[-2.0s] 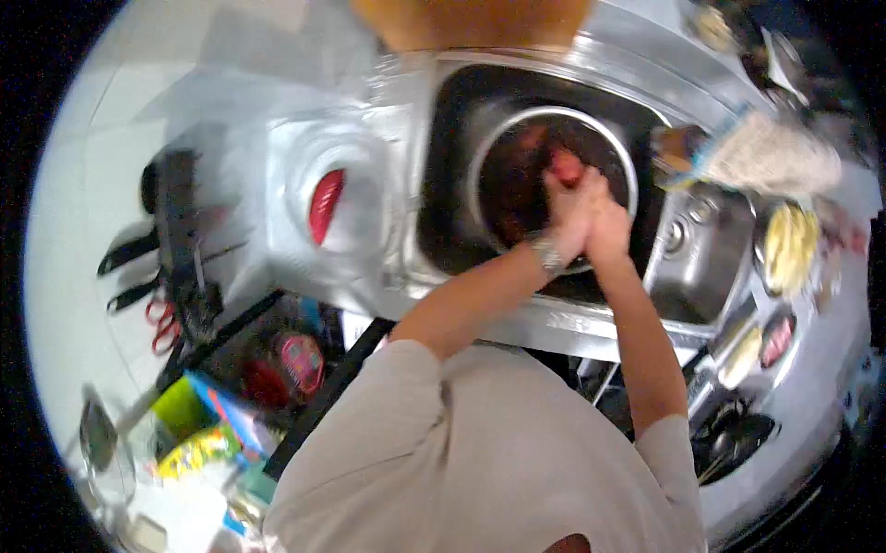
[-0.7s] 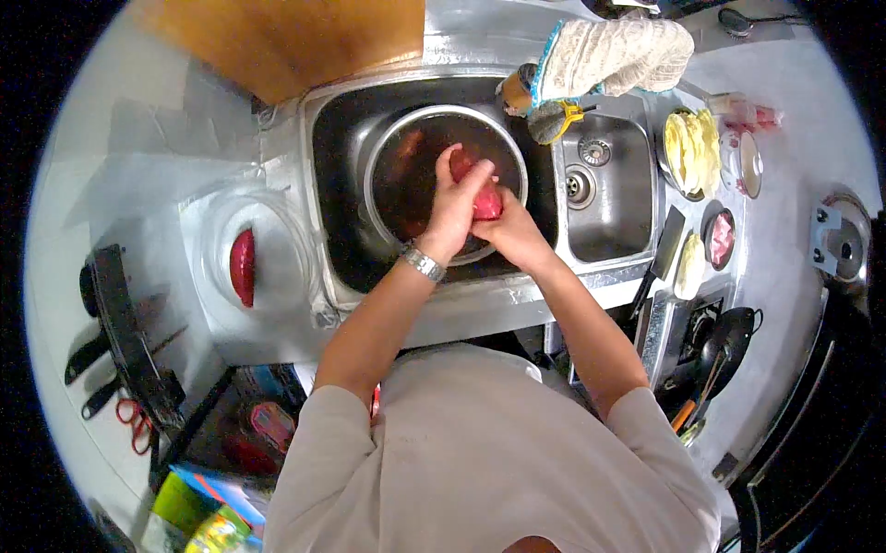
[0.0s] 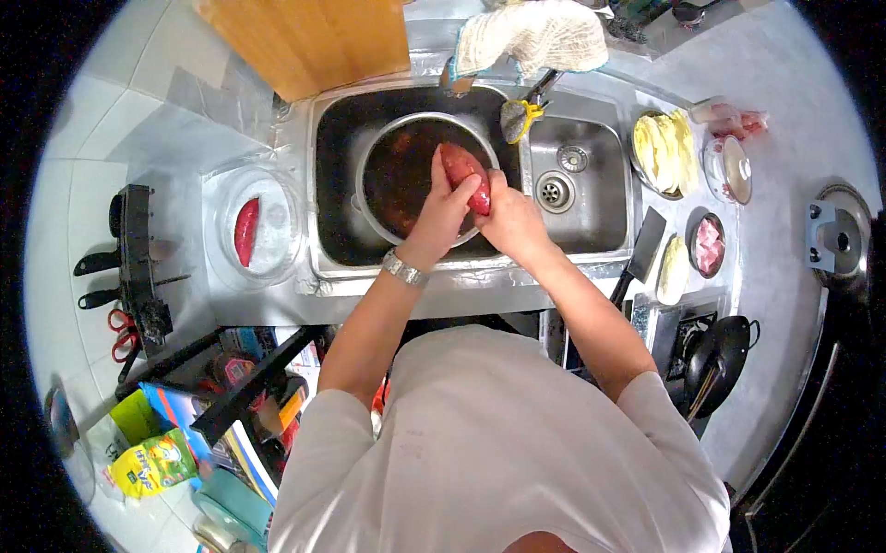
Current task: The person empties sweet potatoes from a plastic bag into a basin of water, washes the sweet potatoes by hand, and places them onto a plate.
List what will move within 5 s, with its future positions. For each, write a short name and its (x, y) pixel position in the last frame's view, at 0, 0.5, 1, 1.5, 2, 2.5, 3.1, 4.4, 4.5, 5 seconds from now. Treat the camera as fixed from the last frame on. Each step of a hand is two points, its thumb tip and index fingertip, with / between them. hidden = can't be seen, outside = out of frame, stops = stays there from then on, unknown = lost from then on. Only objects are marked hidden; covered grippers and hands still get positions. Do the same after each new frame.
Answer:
large red sweet potato: (465, 176) (469, 173) (453, 165) (456, 167) (467, 159) (460, 157) (447, 173) (440, 171) (443, 166) (444, 145)
left hand: (471, 176)/(452, 152) (471, 160)/(447, 139) (457, 179)/(435, 132) (456, 183)/(444, 130) (472, 172)/(458, 135) (450, 145)/(461, 124) (436, 149)/(444, 150) (435, 140)/(442, 146) (433, 136)/(440, 141) (456, 164)/(430, 113)
right hand: (483, 214)/(494, 179) (486, 215)/(496, 176) (464, 208)/(479, 165) (461, 208)/(482, 169) (476, 202)/(493, 163) (475, 195)/(488, 150) (436, 197)/(459, 160) (441, 193)/(456, 159) (431, 183)/(457, 152) (468, 160)/(464, 152)

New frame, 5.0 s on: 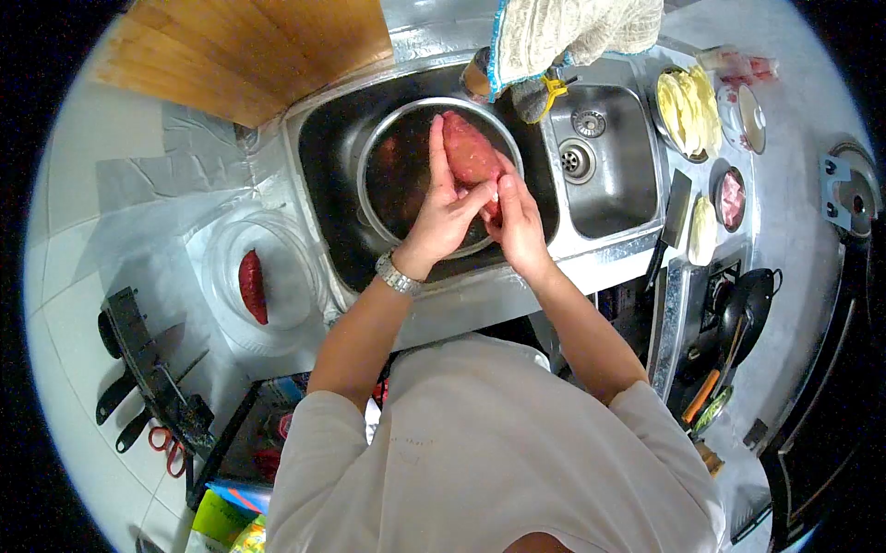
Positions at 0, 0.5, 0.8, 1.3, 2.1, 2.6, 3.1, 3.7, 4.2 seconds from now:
large red sweet potato: (471, 156) (476, 155) (474, 157) (475, 159) (476, 176) (470, 164) (454, 156) (445, 167) (461, 166)
right hand: (506, 173)/(492, 155) (514, 171)/(494, 152) (504, 175)/(494, 152) (499, 184)/(496, 158) (492, 201)/(499, 167) (497, 194)/(496, 169) (469, 180)/(482, 144) (467, 175)/(448, 192) (472, 191)/(485, 160)

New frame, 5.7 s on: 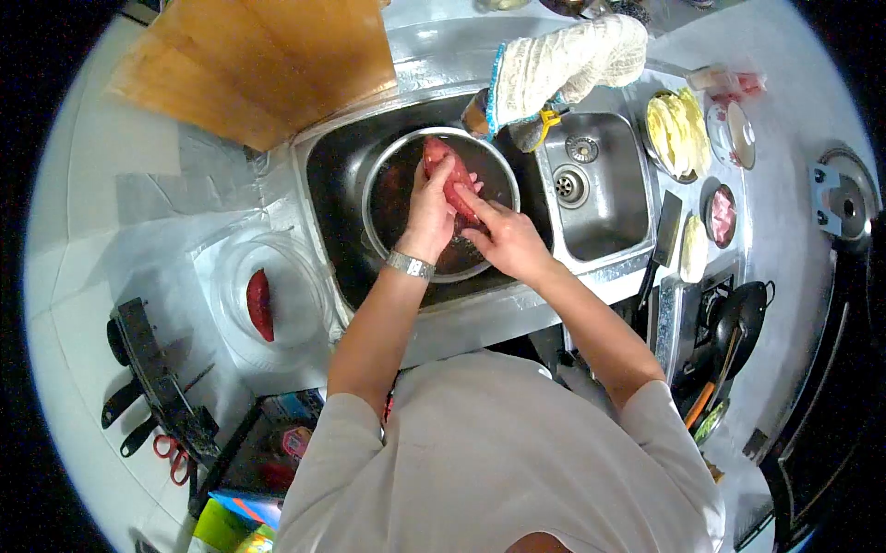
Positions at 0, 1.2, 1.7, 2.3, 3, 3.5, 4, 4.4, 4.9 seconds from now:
large red sweet potato: (453, 180) (454, 147) (439, 138) (448, 179) (447, 177) (459, 176) stops
left hand: (446, 157)/(450, 155) (452, 125)/(454, 126) (423, 124)/(440, 124) (447, 190)/(449, 169) (460, 205)/(440, 166) (475, 200)/(457, 168) (467, 199)/(450, 159) (451, 181)/(459, 179) (465, 193)/(449, 150)
right hand: (474, 226)/(468, 182) (553, 114)/(558, 111) (489, 160)/(477, 158) (472, 130)/(458, 136) (460, 149)/(445, 143) (484, 137)/(458, 136) (479, 130)/(465, 143) (479, 118)/(464, 126) (458, 140)/(462, 136)

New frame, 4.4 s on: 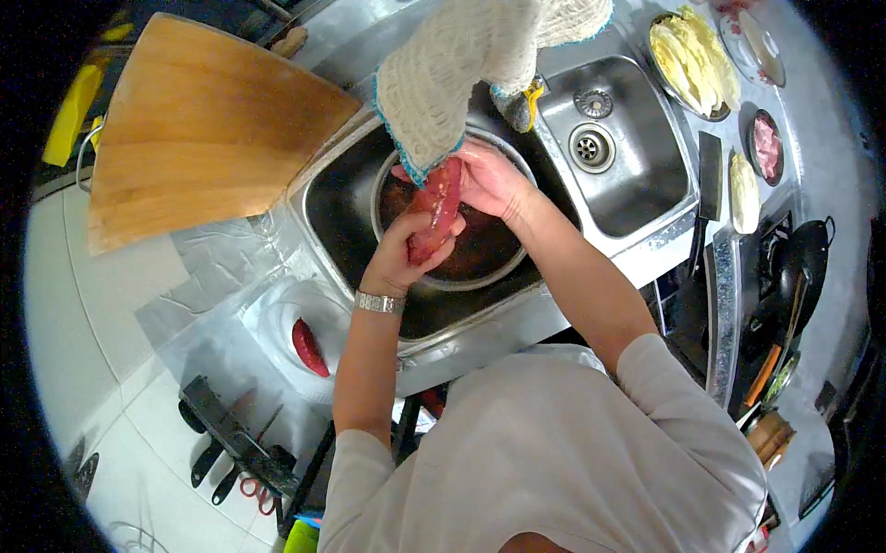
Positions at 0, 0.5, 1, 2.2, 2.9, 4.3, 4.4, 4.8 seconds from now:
large red sweet potato: (438, 206) (444, 189) (448, 181) (468, 219) (449, 199) (428, 185) (428, 181) (414, 170)
left hand: (432, 208)/(448, 194) (460, 206)/(427, 168) (462, 201)/(441, 173) (460, 239)/(459, 199) (424, 159)/(434, 159) (394, 150)/(405, 150) stops
right hand: (438, 129)/(425, 145) (435, 151)/(441, 142) (435, 117)/(432, 132) (471, 222)/(468, 218) (456, 228)/(463, 187) (430, 161)/(429, 194) (427, 157)/(432, 174) (416, 178)/(428, 168)

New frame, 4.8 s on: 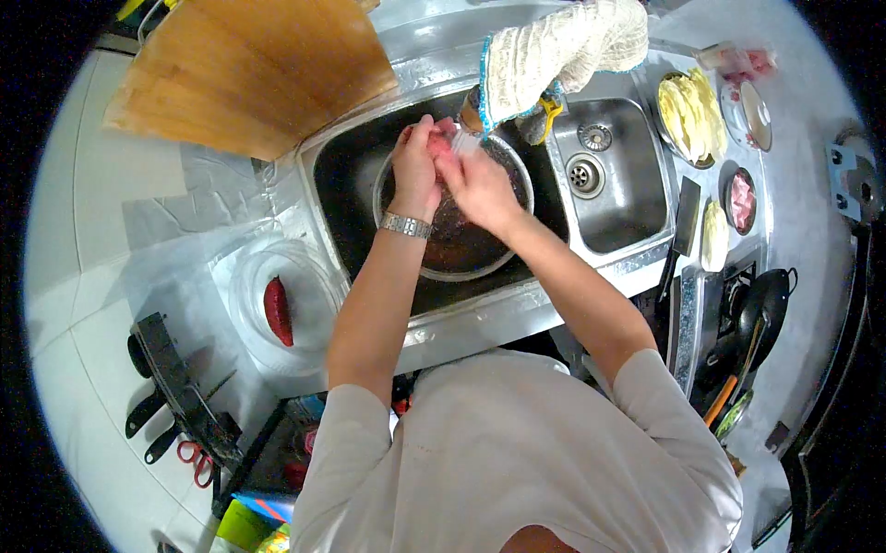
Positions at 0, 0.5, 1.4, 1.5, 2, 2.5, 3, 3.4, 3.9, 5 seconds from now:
large red sweet potato: (443, 147) (455, 180) (448, 174) (453, 178) (446, 170) (433, 147) (463, 182) (440, 163) (406, 177) (302, 307)
left hand: (433, 120)/(441, 125) (442, 125)/(450, 132) (426, 138)/(427, 141) (431, 139)/(434, 143) (421, 134)/(424, 136) (439, 135)/(438, 132) (437, 128)/(458, 131) (436, 153)/(446, 150) (429, 185)/(394, 166) (313, 308)/(289, 289)
right hand: (448, 151)/(453, 150) (452, 148)/(444, 167) (443, 145)/(443, 163) (447, 141)/(439, 179) (448, 168)/(456, 171) (464, 145)/(454, 150) (480, 157)/(462, 191) (454, 176)/(458, 158) (505, 199)/(496, 171) (485, 215)/(474, 200)

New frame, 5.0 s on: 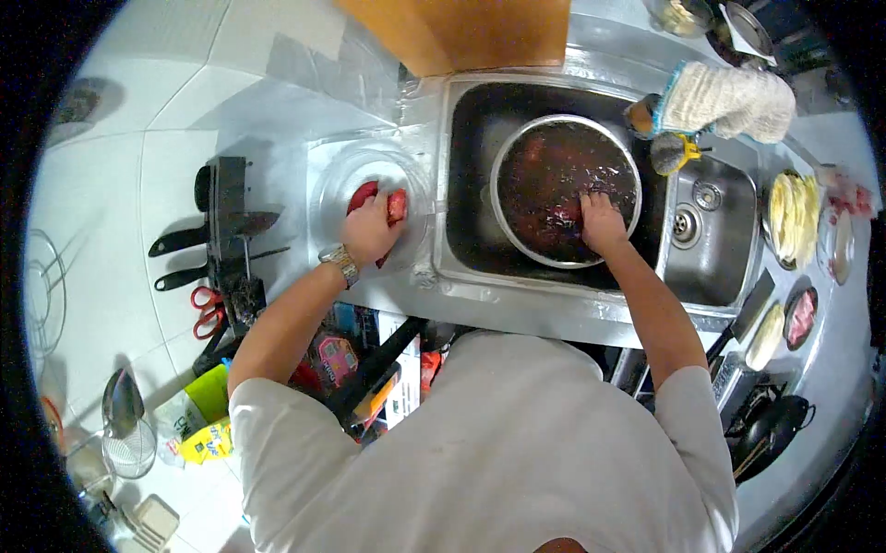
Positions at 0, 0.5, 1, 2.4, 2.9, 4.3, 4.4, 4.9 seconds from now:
dark red sweet potato: (579, 216) (585, 180) (598, 194) (594, 193) (590, 186) (611, 210) (612, 210) (607, 216)
left hand: (401, 222)/(385, 194) (547, 194)/(542, 178) (608, 162)/(597, 161) (604, 145)/(602, 160) (594, 162)/(584, 163) (607, 176)/(621, 162) (612, 184)/(624, 162) (606, 174)/(621, 168)
right hand: (589, 216)/(585, 198) (579, 192)/(579, 195) (590, 216)/(611, 200) (584, 227)/(589, 219) (589, 223)/(613, 196) (643, 212)/(595, 221) (645, 212)/(595, 220) (639, 218)/(588, 225)

